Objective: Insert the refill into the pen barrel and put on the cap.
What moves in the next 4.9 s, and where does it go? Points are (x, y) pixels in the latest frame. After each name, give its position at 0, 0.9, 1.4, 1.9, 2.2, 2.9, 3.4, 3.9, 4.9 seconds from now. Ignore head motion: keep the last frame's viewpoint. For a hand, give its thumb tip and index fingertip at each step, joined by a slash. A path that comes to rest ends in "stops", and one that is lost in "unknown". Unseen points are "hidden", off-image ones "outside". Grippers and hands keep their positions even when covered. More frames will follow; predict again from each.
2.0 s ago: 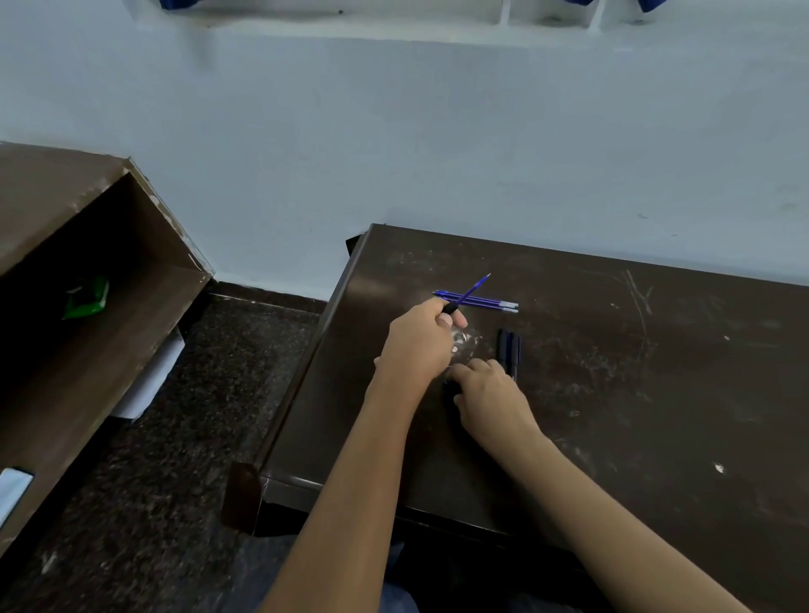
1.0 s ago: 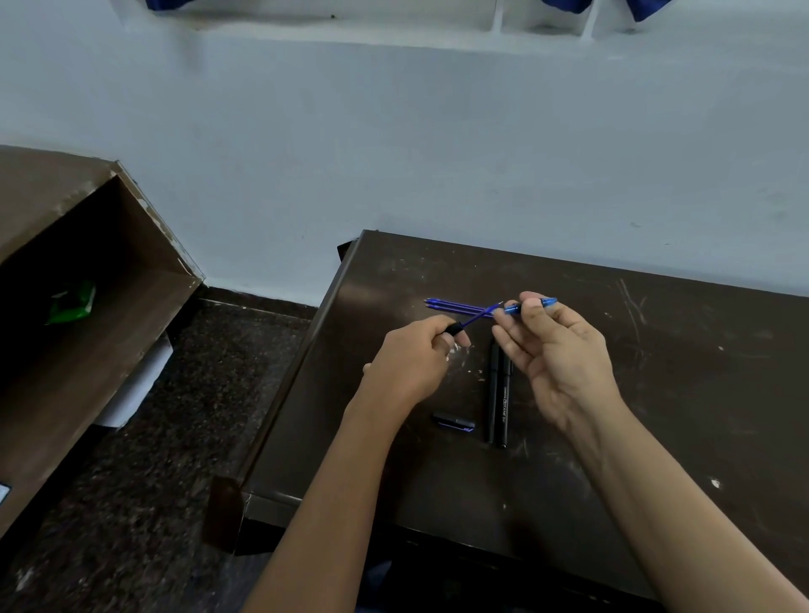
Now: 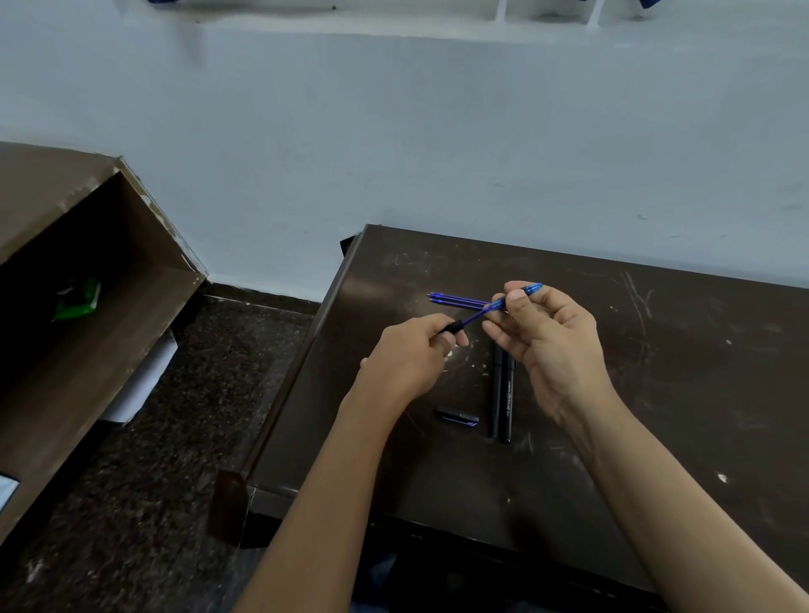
black pen barrel with refill: (453, 327) (471, 324) (475, 320) (469, 325) (465, 326) (467, 322) (466, 324) (463, 319) (435, 326)
blue pen tip section: (522, 293) (512, 298) (515, 296) (513, 298) (509, 299) (500, 301) (496, 302) (491, 294) (462, 313)
black pen cap: (456, 417) (456, 417) (456, 417) (456, 417) (456, 417) (456, 417) (456, 417) (456, 417) (446, 405)
left hand: (446, 330)/(466, 342) (461, 316)/(461, 340) (470, 310)/(465, 340) (456, 306)/(467, 339) (457, 302)/(465, 332) (466, 316)/(462, 337) (456, 311)/(465, 343) (457, 316)/(477, 339) (418, 323)/(429, 335)
right hand: (511, 292)/(503, 286) (496, 300)/(485, 296) (497, 298)/(487, 296) (495, 300)/(486, 296) (491, 301)/(480, 298) (482, 306)/(471, 301) (477, 307)/(466, 301) (480, 303)/(467, 285) (443, 403)/(438, 390)

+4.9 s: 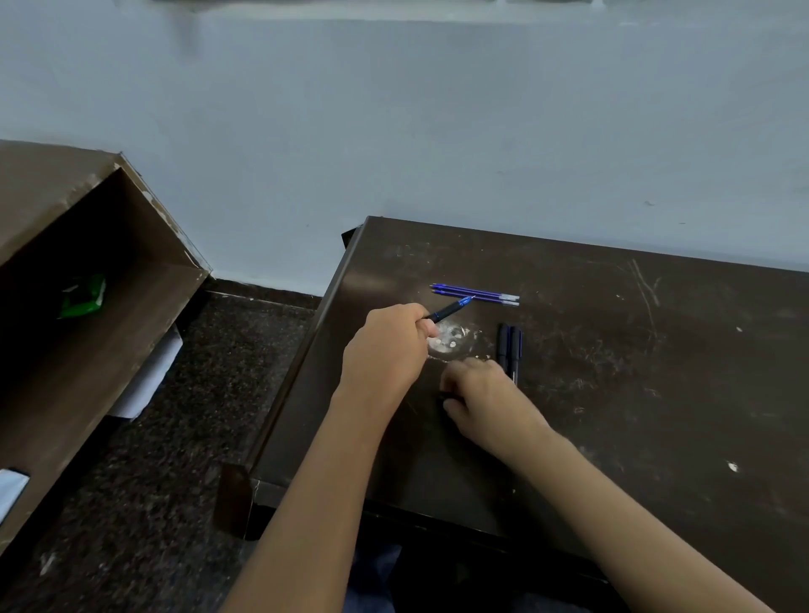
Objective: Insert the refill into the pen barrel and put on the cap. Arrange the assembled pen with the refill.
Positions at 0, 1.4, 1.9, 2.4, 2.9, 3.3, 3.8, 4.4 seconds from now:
black pen barrel with refill: (437, 316) (483, 328) (485, 345) (482, 346) (471, 358) (489, 367) (441, 357) (438, 350)
blue pen tip section: (464, 302) (515, 320) hidden hidden hidden hidden hidden hidden
black pen cap: (449, 396) (553, 315) (529, 339) (514, 331) (482, 338) (495, 338) (445, 332) (441, 325)
black capped pen: (502, 359) (502, 359) (502, 359) (502, 359) (502, 359) (505, 372) (452, 362) (447, 355)
black capped pen: (514, 364) (514, 364) (514, 364) (514, 364) (514, 379) (514, 373) (461, 365) (458, 358)
left hand: (419, 313)/(431, 325) (464, 326)/(480, 340) (491, 343)/(493, 344) (480, 347)/(478, 343) (482, 358)/(463, 355) (494, 362)/(484, 340) (439, 362)/(436, 338) (436, 352)/(430, 327)
right hand: (446, 394)/(441, 381) (541, 315)/(525, 308) (519, 340)/(501, 337) (505, 341)/(513, 311) (508, 378)/(522, 346) (505, 379)/(516, 345) (453, 377)/(462, 347) (450, 364)/(458, 335)

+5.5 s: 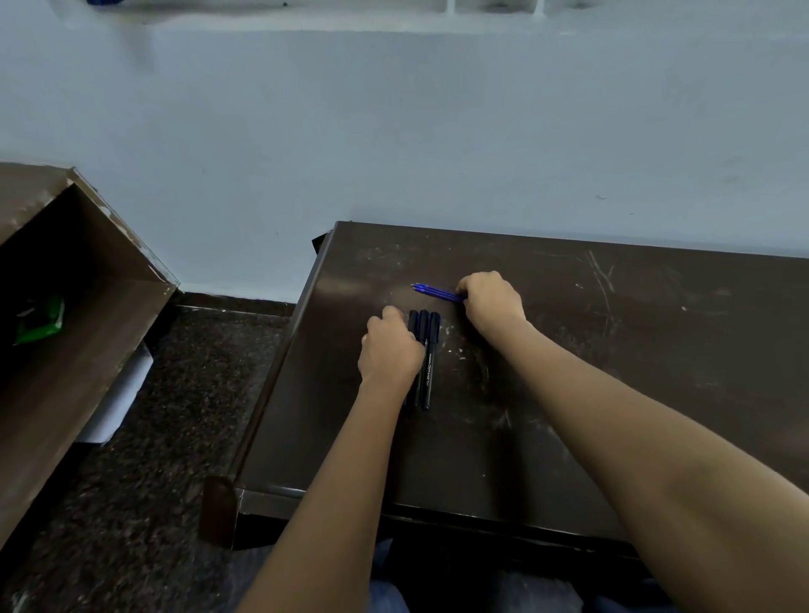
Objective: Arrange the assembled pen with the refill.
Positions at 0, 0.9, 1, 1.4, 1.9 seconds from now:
black pen barrel with refill: (411, 344) (407, 360) stops
bunch of blue refills: (449, 296) (524, 370) stops
left hand: (409, 331)/(400, 315) (509, 381)/(517, 358) (509, 382)/(516, 356) (511, 376)/(513, 345) (512, 373)/(511, 337)
right hand: (479, 298)/(463, 296) (527, 371)/(527, 363) (527, 365)/(523, 359) (530, 362)/(522, 352) (527, 361)/(522, 351)

